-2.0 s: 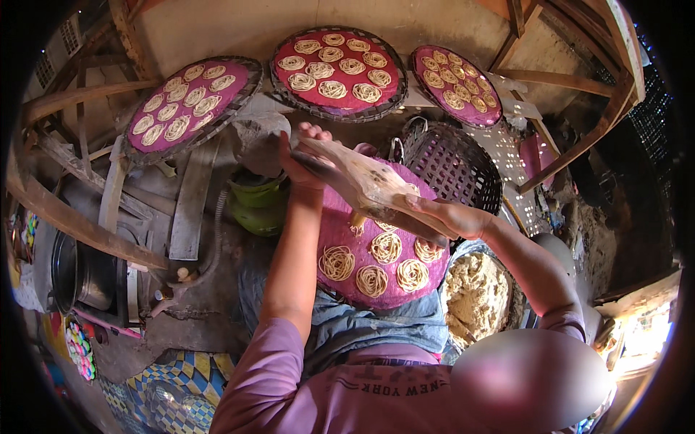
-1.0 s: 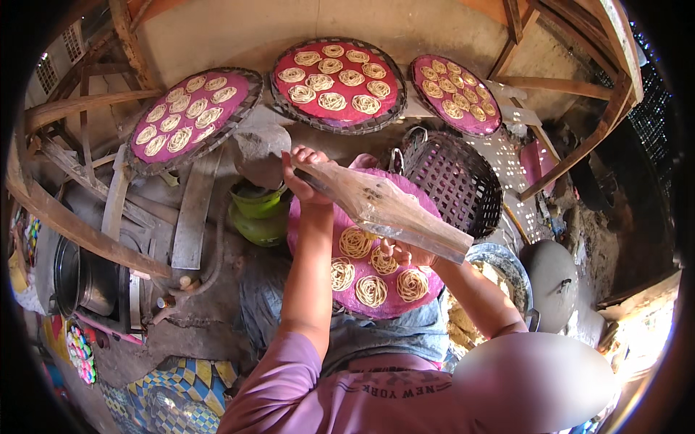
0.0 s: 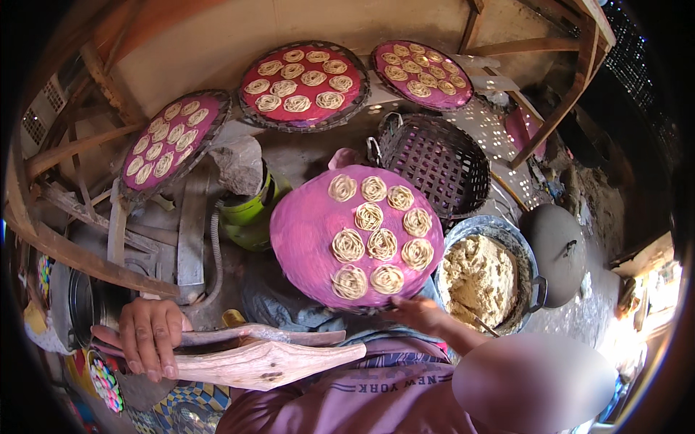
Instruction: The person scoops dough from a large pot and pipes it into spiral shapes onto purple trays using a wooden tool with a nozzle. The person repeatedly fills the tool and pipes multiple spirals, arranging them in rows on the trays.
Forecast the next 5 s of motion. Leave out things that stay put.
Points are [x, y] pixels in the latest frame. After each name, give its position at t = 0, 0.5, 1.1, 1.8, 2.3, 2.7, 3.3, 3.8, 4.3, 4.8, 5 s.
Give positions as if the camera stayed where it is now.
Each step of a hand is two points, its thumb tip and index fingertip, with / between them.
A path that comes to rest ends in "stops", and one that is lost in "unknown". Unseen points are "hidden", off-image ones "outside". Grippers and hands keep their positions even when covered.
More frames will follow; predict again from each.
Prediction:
wooden dough press with brass nozzle: [255, 358] [278, 337] [351, 222] [355, 223] [350, 221] [328, 229] [361, 250] [370, 256] [349, 246] [390, 231] [400, 223]
round purple sheet with dough spirals: [357, 235] [353, 242] [325, 271] stops
left hand: [92, 322]/[140, 370] [112, 277]/[166, 332] [236, 176]/[265, 171] [249, 181]/[271, 183] [248, 191]/[256, 195] [200, 194]/[226, 195] [240, 203]/[262, 207] [267, 214]/[277, 220] [229, 205]/[238, 216] [287, 181]/[313, 191] [297, 173]/[317, 184]
right hand: [394, 297]/[384, 298] [415, 203]/[412, 194] [381, 209]/[386, 254] [390, 219]/[400, 256] [377, 223]/[354, 245] [384, 219]/[374, 257] [397, 250]/[421, 287] [420, 231]/[390, 277] [371, 274]/[362, 279] [425, 235]/[436, 273] [437, 227]/[451, 262]

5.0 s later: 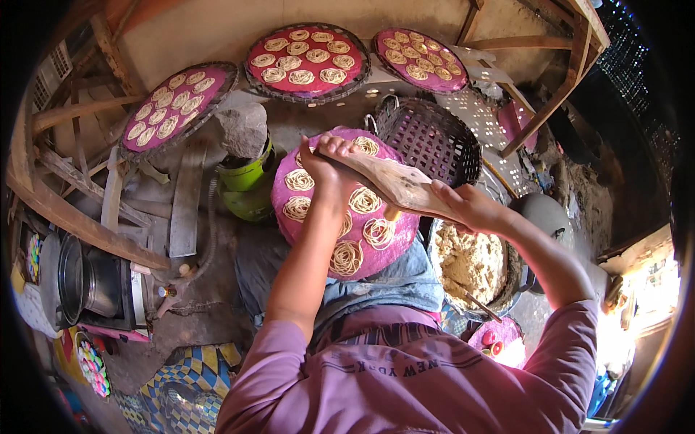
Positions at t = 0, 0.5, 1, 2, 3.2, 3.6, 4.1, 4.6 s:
wooden dough press with brass nozzle: [399, 184] [403, 204] [352, 191] [215, 293] hidden hidden hidden hidden
round purple sheet with dough spirals: [352, 206] [352, 206] [353, 209] [346, 204] [438, 151] [425, 151] stops
round woven bamboo lattice tray: hidden hidden hidden hidden [343, 213] [343, 213] [322, 205] [308, 195]
left hand: [301, 135]/[321, 144] [309, 151]/[321, 162] [227, 150]/[239, 167] [243, 233]/[241, 232] [397, 135]/[393, 134] [389, 138]/[388, 128] [264, 167]/[260, 160] [246, 184]/[243, 177]
right hand: [434, 185]/[446, 223] [459, 181]/[420, 221] [396, 228]/[388, 216] [401, 157]/[403, 159] [480, 142]/[478, 146] [462, 158]/[462, 156] [546, 300]/[543, 312] [490, 360]/[491, 363]

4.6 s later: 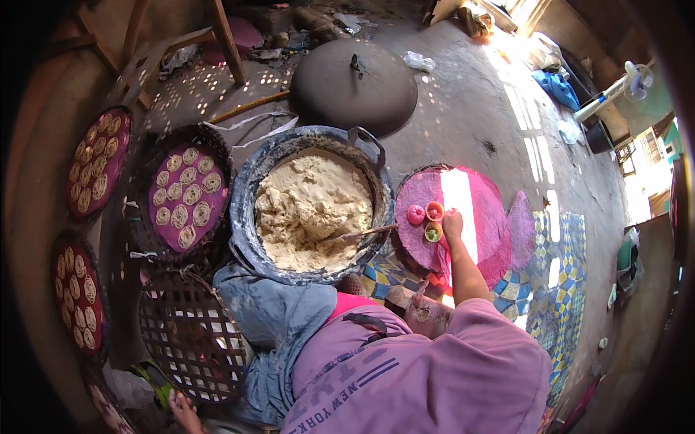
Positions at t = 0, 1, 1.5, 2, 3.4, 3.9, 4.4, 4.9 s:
round purple sheet with dough spirals: [187, 199] [187, 199] [187, 199] [187, 199] [186, 198] [186, 195] [190, 197] [167, 203]
round woven bamboo lattice tray: [195, 334] [223, 333] [234, 331] [236, 352] [223, 355] [227, 357] [209, 350] [182, 272]
small red plastic cup: [434, 212] [244, 166] [208, 155] [183, 148] [168, 154] stops
left hand: [177, 390]/[172, 386] [199, 399]/[198, 395] [204, 398]/[201, 394] [198, 417]/[208, 414] [209, 415]/[195, 424] [220, 424]/[208, 433] [184, 422]/[187, 418] [145, 354]/[144, 340]
right hand: [446, 211]/[450, 209] [243, 162]/[237, 159] [185, 218]/[189, 208] [190, 144]/[196, 140] [223, 222]/[222, 221] [219, 215]/[211, 217] [223, 221]/[211, 221] [185, 194]/[182, 198]

